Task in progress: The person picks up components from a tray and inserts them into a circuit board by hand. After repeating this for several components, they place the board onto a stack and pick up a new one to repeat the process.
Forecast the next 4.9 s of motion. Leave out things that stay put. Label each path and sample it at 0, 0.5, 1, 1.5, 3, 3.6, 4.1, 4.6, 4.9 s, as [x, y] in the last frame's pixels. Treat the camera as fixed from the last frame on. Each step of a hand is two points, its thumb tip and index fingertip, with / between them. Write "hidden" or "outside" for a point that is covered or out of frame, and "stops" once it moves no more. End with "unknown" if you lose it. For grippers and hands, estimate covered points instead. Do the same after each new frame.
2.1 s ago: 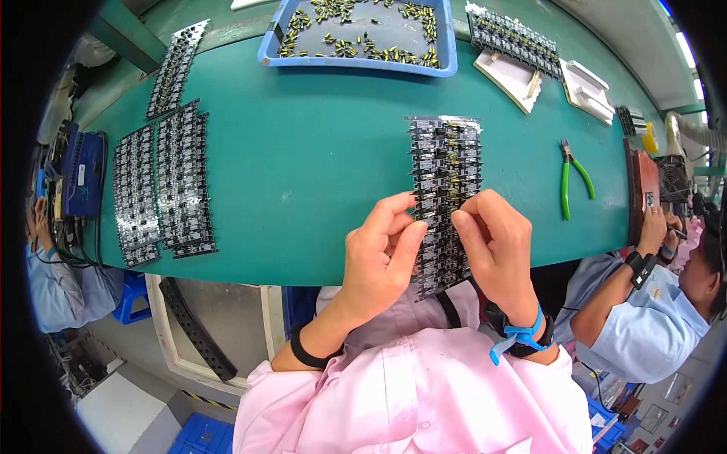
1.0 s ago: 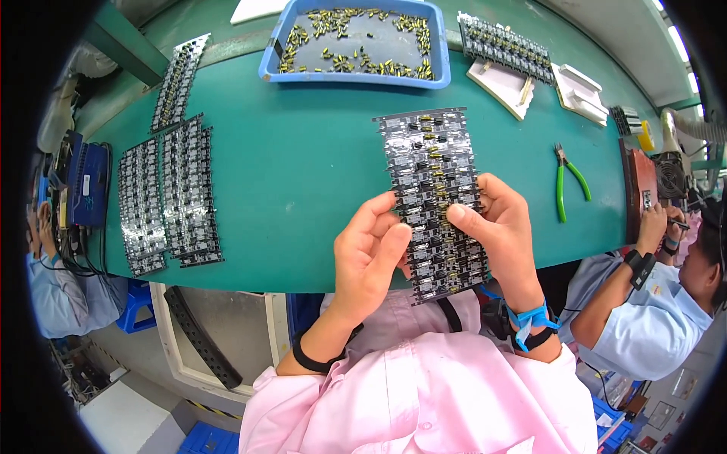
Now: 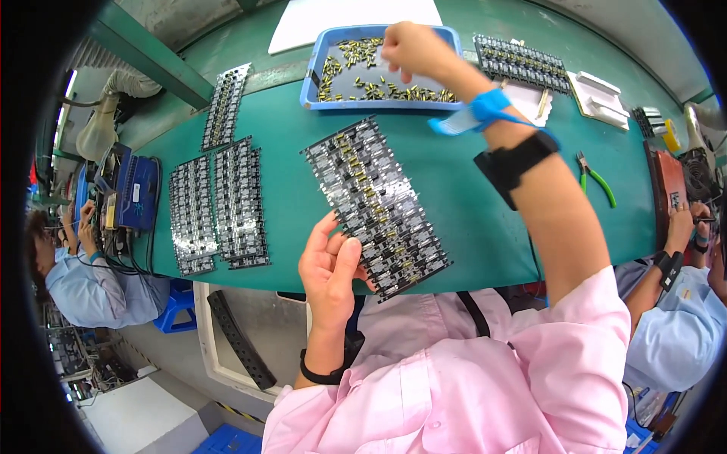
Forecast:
black circuit board panel: [377, 208] [433, 202] [448, 202] [447, 202] [447, 203] [447, 204] [437, 198] [369, 203] [374, 203]
small black and yellow capacitor: hidden [487, 203] [476, 227] [464, 222] [459, 223] hidden hidden hidden hidden
left hand: [352, 238]/[341, 209] [414, 228]/[407, 198] [434, 233]/[424, 203] [436, 236]/[427, 205] [438, 236]/[428, 206] [432, 235]/[422, 202] [423, 235]/[411, 200] [348, 235]/[333, 200] [355, 235]/[342, 201]
right hand: [385, 57]/[387, 55] [494, 205]/[491, 204] [485, 231]/[482, 230] [476, 225]/[475, 219] [473, 225]/[472, 221] [472, 217]/[481, 192] [456, 216]/[461, 200] [415, 85]/[423, 78] [398, 77]/[406, 70]

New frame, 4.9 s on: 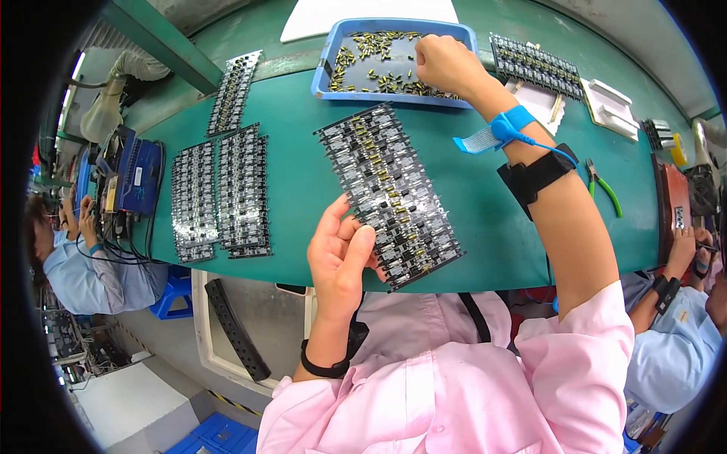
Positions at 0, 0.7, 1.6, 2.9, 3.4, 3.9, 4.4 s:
black circuit board panel: [390, 195] [410, 195] [443, 198] [447, 200] [443, 201] [439, 194] [422, 189]
small black and yellow capacitor: hidden [419, 42] [463, 229] [463, 226] [456, 231] hidden hidden
left hand: [368, 227]/[355, 191] [390, 225]/[377, 190] [435, 229]/[422, 193] [437, 231]/[427, 194] [434, 230]/[422, 194] [424, 227]/[411, 189] [403, 224]/[385, 183]
right hand: [419, 70]/[428, 64] [429, 50]/[426, 52] [479, 233]/[476, 226] [474, 226]/[483, 228] [465, 235]/[476, 228] [464, 226]/[475, 213] [466, 156]/[477, 177]

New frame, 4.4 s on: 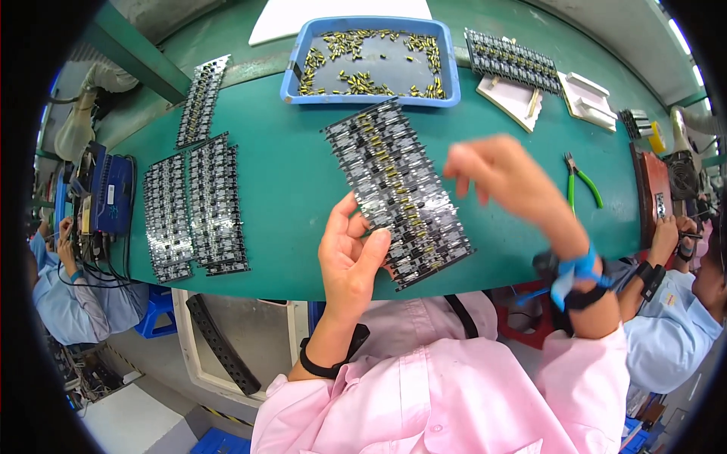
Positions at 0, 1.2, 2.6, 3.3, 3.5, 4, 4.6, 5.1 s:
black circuit board panel: [398, 193] [388, 192] [422, 195] [423, 196] [423, 196] [420, 197] [414, 191] [355, 188]
small black and yellow capacitor: hidden [416, 52] [448, 238] [452, 234] [452, 234] [443, 241] hidden hidden
left hand: [381, 231]/[359, 188] [372, 226]/[353, 190] [421, 233]/[397, 194] [423, 234]/[403, 195] [424, 234]/[403, 194] [420, 234]/[399, 194] [413, 230]/[388, 188] [348, 229]/[322, 189]
right hand: [443, 156]/[455, 176] [430, 54]/[428, 58] [463, 240]/[462, 235] [460, 235]/[468, 237] [459, 236]/[468, 238] [452, 243]/[462, 242] [449, 230]/[457, 199] [428, 117]/[434, 117]

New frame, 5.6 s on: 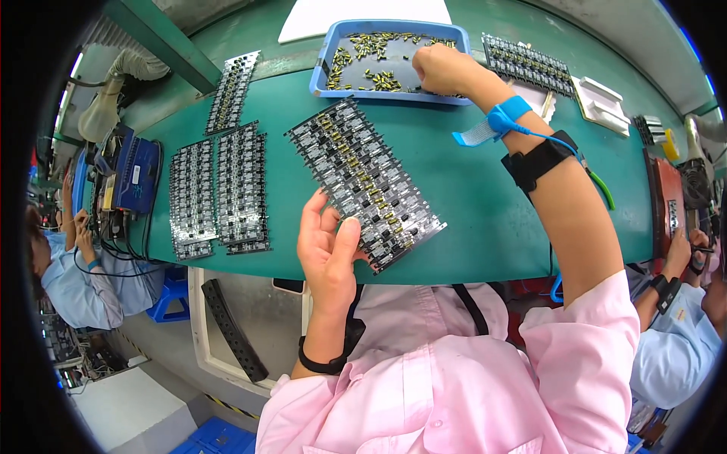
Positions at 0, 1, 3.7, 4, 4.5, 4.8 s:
black circuit board panel: [365, 184] [440, 183] stops
small black and yellow capacitor: hidden [480, 237] [467, 239] stops
left hand: [354, 219]/[332, 184] [435, 218]/[414, 180] stops
right hand: [429, 76]/[429, 72] [488, 238]/[489, 233] [479, 240]/[478, 236] stops

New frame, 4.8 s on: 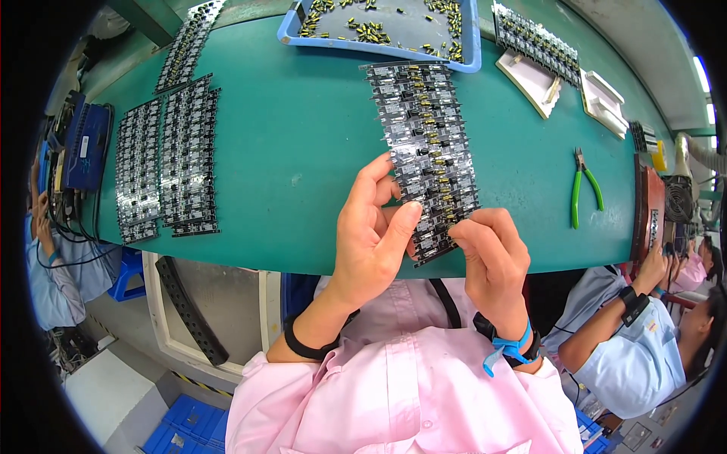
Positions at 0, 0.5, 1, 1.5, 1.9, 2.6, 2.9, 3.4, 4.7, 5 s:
black circuit board panel: [426, 159] [425, 157] [424, 156] [422, 157] [425, 155] [421, 158] [442, 173] [451, 184] [463, 193] [463, 194]
right hand: [463, 233]/[461, 230] [470, 225]/[491, 188] [457, 230]/[462, 204] [463, 230]/[463, 207] [449, 224]/[461, 210] [481, 204]/[468, 194] [474, 180]/[462, 162] [462, 186]/[459, 164] [482, 158]/[475, 133] [485, 160]/[475, 132]

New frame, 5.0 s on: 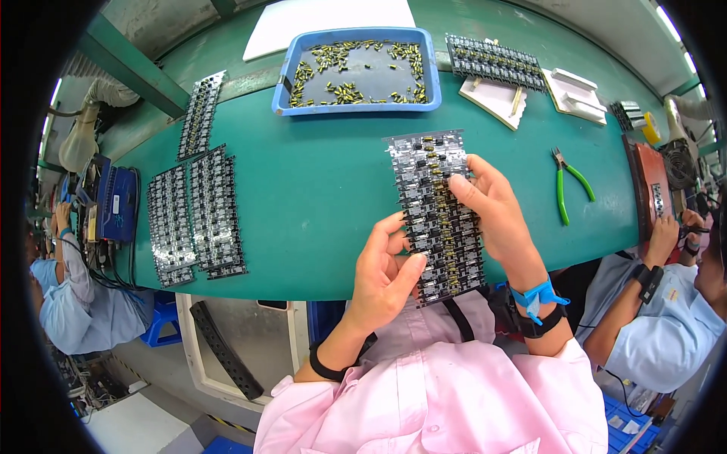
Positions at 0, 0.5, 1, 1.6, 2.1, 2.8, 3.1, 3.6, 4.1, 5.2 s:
black circuit board panel: [438, 216] [436, 216] [424, 215] [407, 216] [416, 211] [438, 217] [447, 217] [439, 214] [426, 212] [401, 205]
left hand: [423, 256]/[408, 214] [420, 255]/[407, 213] [402, 250]/[390, 208] [385, 243]/[371, 201] [391, 238]/[381, 201] [421, 252]/[406, 209] [434, 257]/[418, 213] [425, 254]/[410, 210] [406, 249]/[393, 208] [376, 240]/[364, 201]
right hand: [448, 184]/[442, 161] [441, 195]/[438, 163] [482, 177]/[453, 169] [479, 244]/[459, 212] [475, 245]/[461, 209] [463, 217]/[453, 190] [455, 224]/[449, 193] [458, 213]/[443, 188] [467, 207]/[449, 187] [455, 265]/[443, 221]

